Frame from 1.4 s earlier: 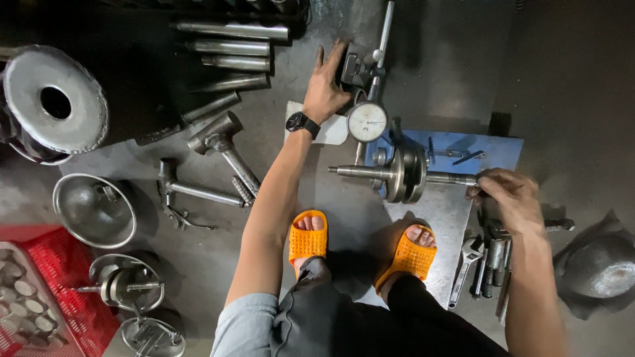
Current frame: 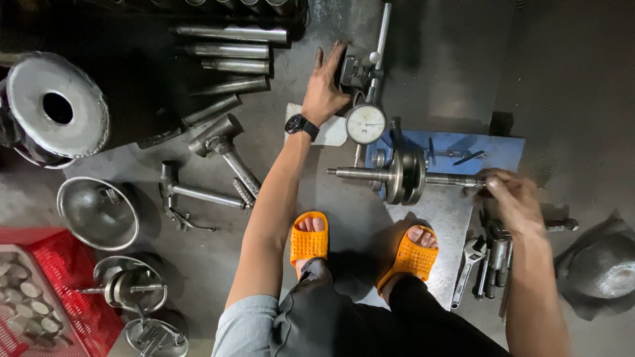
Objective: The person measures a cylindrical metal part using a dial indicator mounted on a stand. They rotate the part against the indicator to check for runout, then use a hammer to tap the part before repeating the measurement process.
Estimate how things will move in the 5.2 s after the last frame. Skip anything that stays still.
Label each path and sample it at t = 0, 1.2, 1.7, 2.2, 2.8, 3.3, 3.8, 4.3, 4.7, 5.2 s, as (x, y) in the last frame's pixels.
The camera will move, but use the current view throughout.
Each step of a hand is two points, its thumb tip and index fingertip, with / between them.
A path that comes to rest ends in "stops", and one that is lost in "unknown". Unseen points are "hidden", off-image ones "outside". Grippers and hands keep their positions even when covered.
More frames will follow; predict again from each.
left hand: (345, 95)/(344, 43) (346, 95)/(343, 43) (339, 201)/(341, 193) (338, 220)/(340, 213) (334, 218)/(338, 212) stops
right hand: (486, 182)/(481, 179) (472, 193)/(481, 173) (473, 192)/(477, 178) (476, 190)/(478, 177) (479, 188)/(479, 179) (478, 186)/(476, 181) (483, 182)/(480, 180) (484, 184)/(483, 181) (475, 194)/(477, 179) (478, 189)/(478, 179)

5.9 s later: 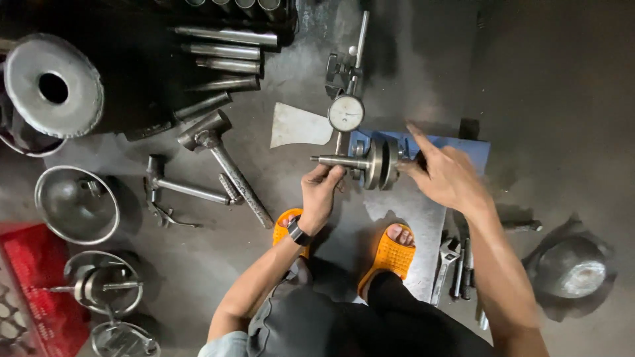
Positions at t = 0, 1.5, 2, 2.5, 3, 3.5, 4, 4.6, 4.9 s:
steel crankshaft with connecting rod: (381, 164) (41, 161) (14, 154) (40, 157) (71, 226) (209, 227) (441, 200) (395, 172) (390, 167)
large metal hammer: (220, 155) (236, 151) (56, 145) (137, 139) (227, 153) stops
left hand: (342, 165)/(344, 174) (13, 176)/(40, 166) outside/(14, 157) outside/(32, 157) (34, 231)/(54, 224) (163, 212)/(183, 236) (361, 212)/(370, 194) (353, 174)/(355, 178) (347, 170)/(347, 172)
right hand: (408, 170)/(406, 131) (203, 162)/(206, 141) outside (5, 133)/(27, 151) (189, 153)/(189, 146) (239, 255)/(238, 226) (505, 205)/(506, 208) (437, 176)/(436, 174) (425, 168)/(424, 163)

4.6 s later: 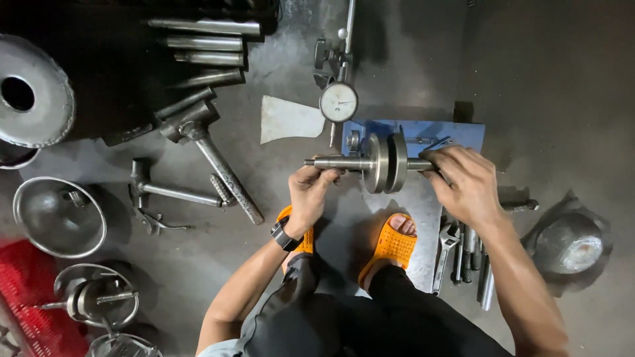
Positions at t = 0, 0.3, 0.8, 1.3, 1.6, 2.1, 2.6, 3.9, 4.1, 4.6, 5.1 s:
steel crankshaft with connecting rod: (384, 163) (378, 157) (378, 156) (375, 157) (375, 157) (376, 157) (375, 154) (194, 198) (60, 241) (35, 234) (29, 242)
left hand: (340, 168)/(342, 171) (334, 163)/(335, 166) (331, 177)/(336, 169) (335, 202)/(340, 195) (334, 200)/(340, 194) (333, 191)/(336, 183) (307, 205)/(313, 190) (190, 311)/(193, 303) (157, 356)/(159, 348) outside outside
right hand: (427, 164)/(426, 162) (414, 156)/(413, 152) (449, 150)/(441, 160) (443, 164)/(441, 155) (437, 172)/(442, 149) (442, 172)/(442, 148) (379, 92)/(394, 76) (70, 213)/(27, 209) outside outside (38, 295)/(32, 293)

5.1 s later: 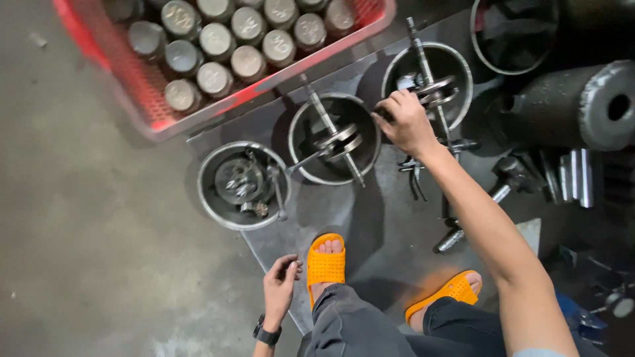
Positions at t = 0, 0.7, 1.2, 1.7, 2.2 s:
steel crankshaft with connecting rod: (338, 142) (334, 137) (424, 199) hidden hidden
left hand: (294, 265)/(297, 259) (291, 281)/(293, 274) (274, 330)/(278, 313) unknown
right hand: (374, 112)/(380, 108) (318, 163)/(324, 155) (450, 202)/(471, 223) unknown

